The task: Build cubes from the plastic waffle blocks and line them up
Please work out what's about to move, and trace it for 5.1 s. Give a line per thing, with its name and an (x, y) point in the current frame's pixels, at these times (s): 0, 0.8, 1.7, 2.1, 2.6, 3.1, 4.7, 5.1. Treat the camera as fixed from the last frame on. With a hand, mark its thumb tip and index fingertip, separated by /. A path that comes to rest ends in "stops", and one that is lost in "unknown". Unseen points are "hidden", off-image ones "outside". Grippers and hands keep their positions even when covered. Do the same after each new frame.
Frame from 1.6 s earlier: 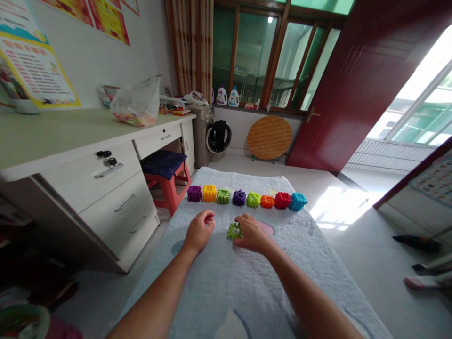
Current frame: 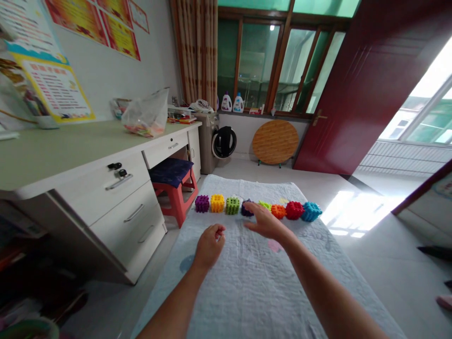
magenta-purple waffle block stack: (202, 203) (202, 203) (202, 203) (202, 203) (202, 203) (206, 203) (285, 246) (285, 246)
yellow waffle block stack: (218, 203) (218, 203) (218, 203) (218, 203) (218, 203) (218, 203) (227, 201) (227, 209)
left hand: (221, 236)/(225, 231) (223, 237)/(227, 235) (224, 237)/(227, 236) (226, 236)/(229, 235) (217, 223)/(220, 217) (201, 212)/(210, 196) (222, 209)/(223, 189) (222, 216)/(218, 199)
right hand: (247, 225)/(242, 206) (266, 248)/(263, 238) (284, 234)/(282, 230) (283, 231)/(281, 225) (282, 233)/(280, 226) (277, 236)/(276, 231) (279, 236)/(275, 237) (279, 236)/(275, 237)

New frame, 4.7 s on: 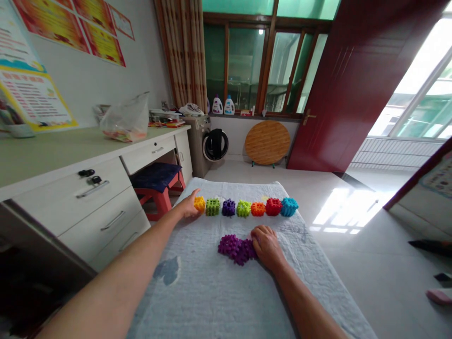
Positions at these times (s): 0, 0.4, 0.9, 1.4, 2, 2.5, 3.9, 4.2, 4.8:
yellow waffle block stack: (200, 204) (192, 213) (222, 240) (212, 224) stops
green waffle block stack: (213, 207) (213, 207) (213, 207) (215, 206) (215, 239) (207, 255) (198, 264) stops
dark violet waffle block stack: (229, 208) (229, 208) (229, 208) (229, 208) (225, 209) (226, 208) (217, 268) stops
lime waffle block stack: (244, 208) (244, 208) (244, 208) (244, 208) (244, 208) (244, 208) (233, 222) (227, 238) (238, 293)
left hand: (200, 213)/(202, 192) (198, 220)/(194, 202) (225, 246)/(214, 207) (214, 216)/(218, 199) (220, 251)/(222, 225) (216, 270)/(215, 232) (223, 281)/(218, 238) (225, 262)/(219, 227) (205, 256)/(218, 234)
right hand: (255, 237)/(251, 239) (255, 237)/(251, 239) (254, 237)/(251, 238) (257, 236)/(252, 236) (227, 219)/(221, 201) (225, 219)/(222, 208) (227, 229)/(226, 216) (228, 223)/(224, 216) (251, 213)/(248, 206)

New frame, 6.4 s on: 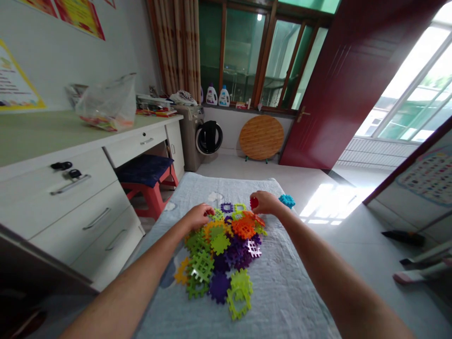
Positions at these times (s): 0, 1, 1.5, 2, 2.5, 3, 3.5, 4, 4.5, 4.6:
magenta-purple waffle block stack: (247, 250) (247, 250) (247, 250) (247, 250) (247, 250) (247, 250) (244, 267) (245, 262) (243, 265) (242, 266)
red waffle block stack: (255, 202) (223, 237) (230, 236) (228, 240) (221, 249) (216, 249) hidden hidden hidden hidden
turquoise waffle block stack: (287, 202) (285, 203) (271, 211) (265, 211) (240, 239) (241, 234) (240, 234) (236, 231) (229, 237) (228, 240)
left hand: (206, 219)/(213, 216) (229, 219)/(227, 218) (228, 256)/(229, 230) (221, 284)/(222, 242) (232, 264)/(223, 228) (218, 294)/(211, 238) (231, 265)/(223, 222) (211, 241)/(210, 230) (224, 271)/(214, 227) (226, 271)/(220, 226)
right hand: (255, 212)/(251, 204) (282, 200)/(287, 193) (269, 208)/(274, 201) (262, 216)/(265, 207) (244, 223)/(241, 220) (248, 246)/(256, 213) (240, 255)/(244, 216) (260, 221)/(259, 218) (234, 243)/(240, 220) (229, 252)/(235, 220)

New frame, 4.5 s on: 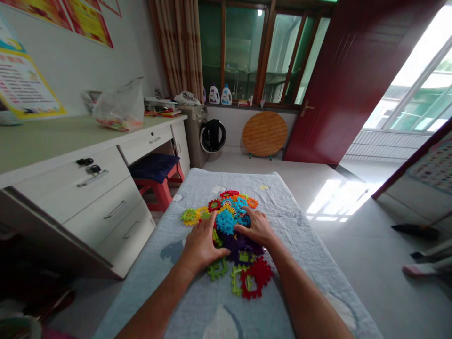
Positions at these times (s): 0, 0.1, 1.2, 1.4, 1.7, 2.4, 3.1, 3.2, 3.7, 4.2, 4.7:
left hand: (226, 250)/(217, 212) (229, 250)/(223, 212) (210, 279)/(203, 228) (216, 276)/(209, 227) (224, 254)/(219, 216) (228, 215)/(226, 198) (237, 287)/(233, 235) (237, 285)/(233, 234) (232, 232)/(228, 207) (213, 207)/(205, 201) (221, 208)/(218, 202)
right hand: (235, 227)/(242, 208) (231, 234)/(237, 208) (229, 199)/(234, 189) unknown

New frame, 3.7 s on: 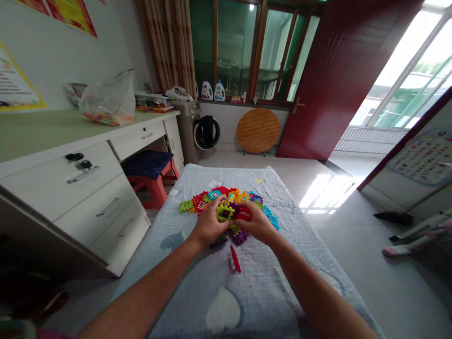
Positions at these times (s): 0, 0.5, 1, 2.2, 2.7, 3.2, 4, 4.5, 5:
left hand: (230, 220)/(226, 197) (211, 199)/(202, 194) (219, 200)/(215, 195) (230, 195)/(229, 188) (233, 196)/(234, 193) (201, 240)/(198, 205) (225, 204)/(223, 196) (226, 207)/(221, 193) (242, 296)/(244, 256)
right hand: (238, 222)/(238, 207) (241, 241)/(246, 201) (237, 227)/(237, 199) (259, 208)/(262, 199) (252, 212)/(248, 196) (249, 214)/(255, 194) (240, 216)/(243, 196) (253, 210)/(250, 197) (229, 224)/(225, 212)

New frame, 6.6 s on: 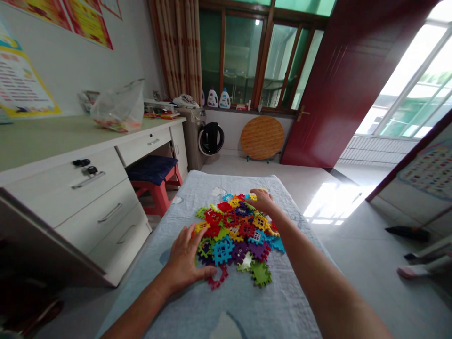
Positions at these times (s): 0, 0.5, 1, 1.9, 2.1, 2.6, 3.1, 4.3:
left hand: (212, 270)/(206, 230) (209, 252)/(203, 227) (211, 257)/(201, 227) (208, 259)/(200, 227) (209, 260)/(202, 229) (205, 253)/(198, 228) (202, 230)/(199, 216) (193, 221)/(192, 219)
right hand: (248, 200)/(251, 194) (227, 223)/(223, 207) unknown

